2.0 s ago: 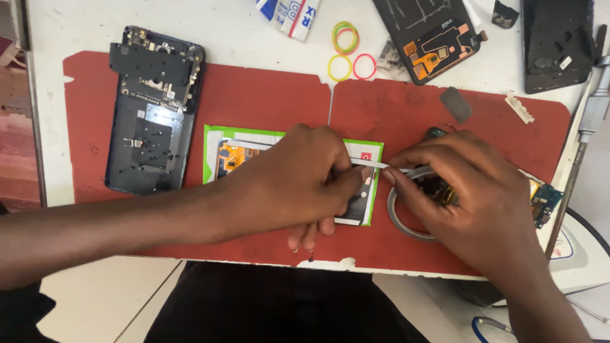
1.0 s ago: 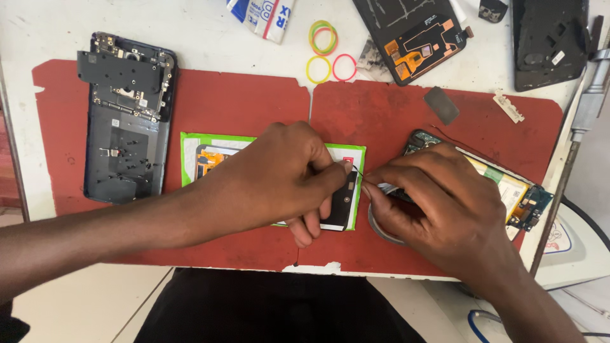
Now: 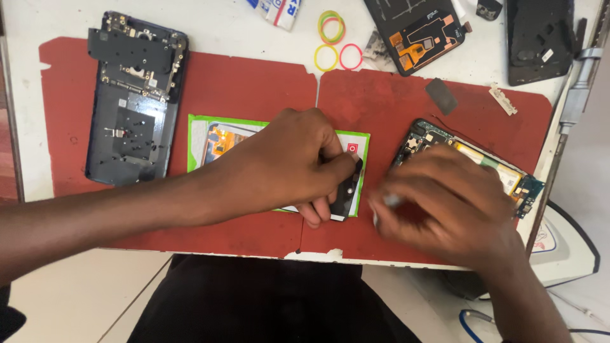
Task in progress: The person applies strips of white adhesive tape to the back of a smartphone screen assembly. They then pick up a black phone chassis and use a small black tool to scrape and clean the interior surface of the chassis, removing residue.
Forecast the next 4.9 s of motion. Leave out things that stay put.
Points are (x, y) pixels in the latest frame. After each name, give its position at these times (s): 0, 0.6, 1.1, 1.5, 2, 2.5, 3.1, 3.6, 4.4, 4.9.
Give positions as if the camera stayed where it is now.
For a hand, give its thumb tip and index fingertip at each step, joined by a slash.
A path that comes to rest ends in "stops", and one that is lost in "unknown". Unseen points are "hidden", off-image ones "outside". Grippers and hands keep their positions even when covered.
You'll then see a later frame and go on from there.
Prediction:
roll of thin white adhesive tape: (405, 210) (452, 269) (430, 268) (420, 262) (407, 239) (337, 228) (309, 212) (313, 204) (312, 199) (308, 194)
phone screen assembly with orange flex cable: (283, 171) (279, 180) (284, 183) (276, 177) stops
left hand: (354, 164)/(324, 201) (354, 188)/(305, 218) (292, 228)/(300, 150) (285, 223)/(280, 145) (280, 232)/(282, 163) (251, 238)/(249, 229) (196, 192)/(190, 181) (216, 200)/(202, 177) (212, 188)/(200, 173) (224, 207)/(220, 185)
right hand: (370, 195)/(388, 190) (467, 275)/(490, 259) (458, 273)/(468, 262) (466, 269)/(459, 247) (421, 249)/(409, 224) (310, 238)/(307, 210) (289, 187)/(287, 164) (291, 174)/(284, 157) (288, 179)/(286, 157) (283, 168)/(281, 147)

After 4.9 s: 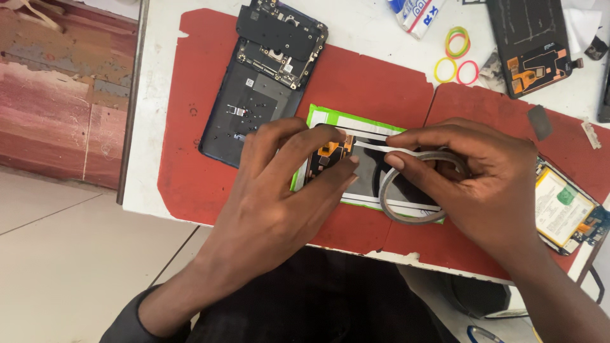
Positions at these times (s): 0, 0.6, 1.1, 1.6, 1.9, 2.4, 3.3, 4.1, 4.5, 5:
roll of thin white adhesive tape: (421, 187) (421, 190) (422, 192) (423, 193) (423, 192) (421, 192) (458, 200) stops
left hand: (343, 188)/(350, 166) (343, 188)/(347, 166) (344, 188)/(348, 166) (345, 187)/(347, 163) (347, 197)/(354, 172) (348, 192)/(354, 156) (326, 186)/(352, 152) stops
right hand: (397, 160)/(398, 140) (396, 161)/(402, 142) (396, 160)/(400, 142) (396, 160)/(403, 144) (395, 160)/(400, 144) (394, 161)/(399, 145) (420, 184)/(420, 154) (418, 186)/(418, 159) (418, 187)/(418, 158) (418, 187)/(423, 157)

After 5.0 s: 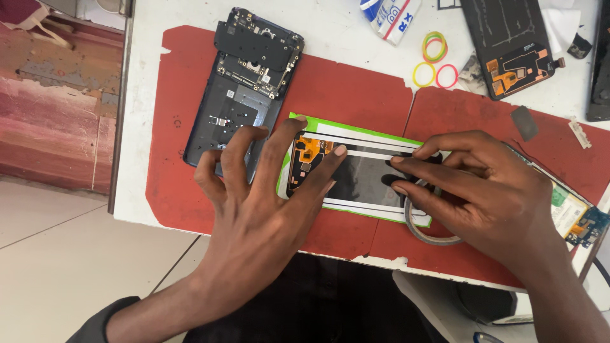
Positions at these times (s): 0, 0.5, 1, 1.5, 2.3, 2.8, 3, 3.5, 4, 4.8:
roll of thin white adhesive tape: (440, 208) (440, 211) (467, 214) (470, 212) (474, 210) (479, 210) (480, 210) (489, 213) (494, 213) (495, 216)
phone screen assembly with orange flex cable: (358, 174) (358, 178) (361, 177) (360, 175) (362, 174) (366, 173) (368, 173) (373, 172) stops
left hand: (310, 194)/(332, 157) (354, 201)/(371, 162) (345, 205)/(354, 168) (347, 202)/(350, 164) (346, 203)/(349, 164) (346, 194)/(355, 163) (348, 195)/(357, 162) (428, 203)/(376, 220) (450, 171)/(414, 195) (453, 167)/(420, 185)
right hand: (401, 192)/(404, 163) (400, 192)/(400, 162) (429, 195)/(433, 166) (430, 190)/(433, 164) (431, 194)/(431, 162) (439, 192)/(443, 165) (441, 192)/(444, 167) (466, 168)/(474, 152) (473, 175)/(482, 165) (472, 179)/(478, 171)

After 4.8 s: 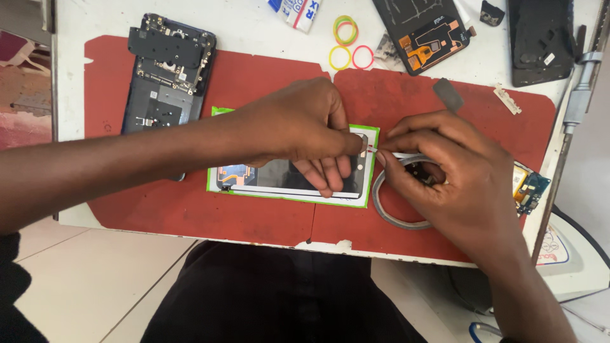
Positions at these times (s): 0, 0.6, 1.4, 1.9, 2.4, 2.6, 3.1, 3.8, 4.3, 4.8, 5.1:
roll of thin white adhesive tape: (411, 191) (410, 194) (425, 183) (402, 257) (342, 253) (339, 252) (333, 206) (319, 206) (324, 207) stops
left hand: (364, 147)/(340, 169) (362, 146)/(341, 170) (357, 146)/(335, 169) (337, 232)/(336, 227) (271, 249)/(272, 255) (272, 236)/(270, 239) (206, 200)/(201, 186) (232, 208)/(229, 186) (229, 195)/(217, 174) stops
right hand: (386, 157)/(390, 148) (383, 157)/(390, 148) (408, 148)/(417, 139) (390, 266)/(384, 237) (340, 242)/(341, 212) (336, 229)/(334, 208) (321, 175)/(322, 156) (303, 174)/(303, 156) stops

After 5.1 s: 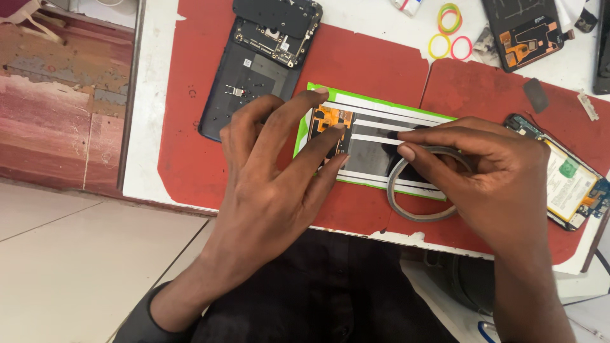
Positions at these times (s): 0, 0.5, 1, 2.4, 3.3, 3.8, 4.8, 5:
roll of thin white adhesive tape: (427, 183) (426, 181) (477, 184) (491, 192) (494, 196) (492, 199) (500, 202) (497, 208)
left hand: (340, 163)/(333, 138) (348, 178)/(345, 144) (334, 173)/(344, 148) (324, 172)/(341, 148) (347, 172)/(349, 145) (381, 196)/(383, 148) (395, 201)/(376, 197) (453, 170)/(398, 195)
right hand: (407, 150)/(411, 134) (405, 149)/(409, 133) (462, 165)/(475, 133) (449, 178)/(456, 149) (452, 176)/(456, 152) (452, 179)/(458, 157) (469, 171)/(484, 141) (480, 162)/(494, 148)

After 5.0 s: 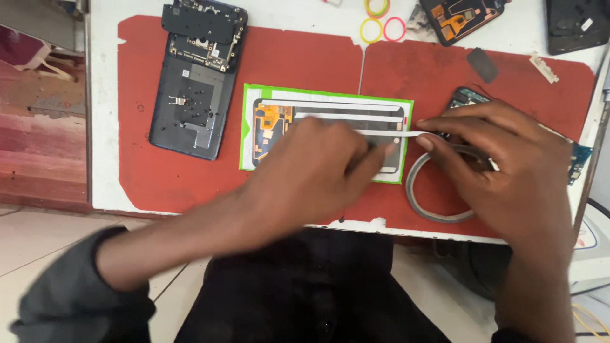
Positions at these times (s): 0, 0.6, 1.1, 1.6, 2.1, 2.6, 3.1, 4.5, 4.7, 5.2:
roll of thin white adhesive tape: (445, 183) (454, 185) (453, 187) (453, 189) (448, 188) (475, 185) (406, 233) (389, 209) (371, 203) (365, 194)
left hand: (391, 148)/(344, 180) (405, 134)/(362, 173) (404, 130)/(362, 173) (410, 126)/(365, 174) (408, 130)/(366, 174) (406, 136)/(363, 179) (368, 224)/(360, 220) (293, 196)/(289, 182) (292, 202)/(289, 191) (291, 199)/(275, 192)
right hand: (424, 138)/(435, 122) (424, 143)/(431, 130) (425, 143)/(432, 132) (424, 145)/(432, 132) (426, 145)/(431, 132) (473, 139)/(483, 129) (391, 234)/(385, 217) (373, 175)/(377, 155) (348, 166)/(350, 144) (341, 154)/(343, 131)

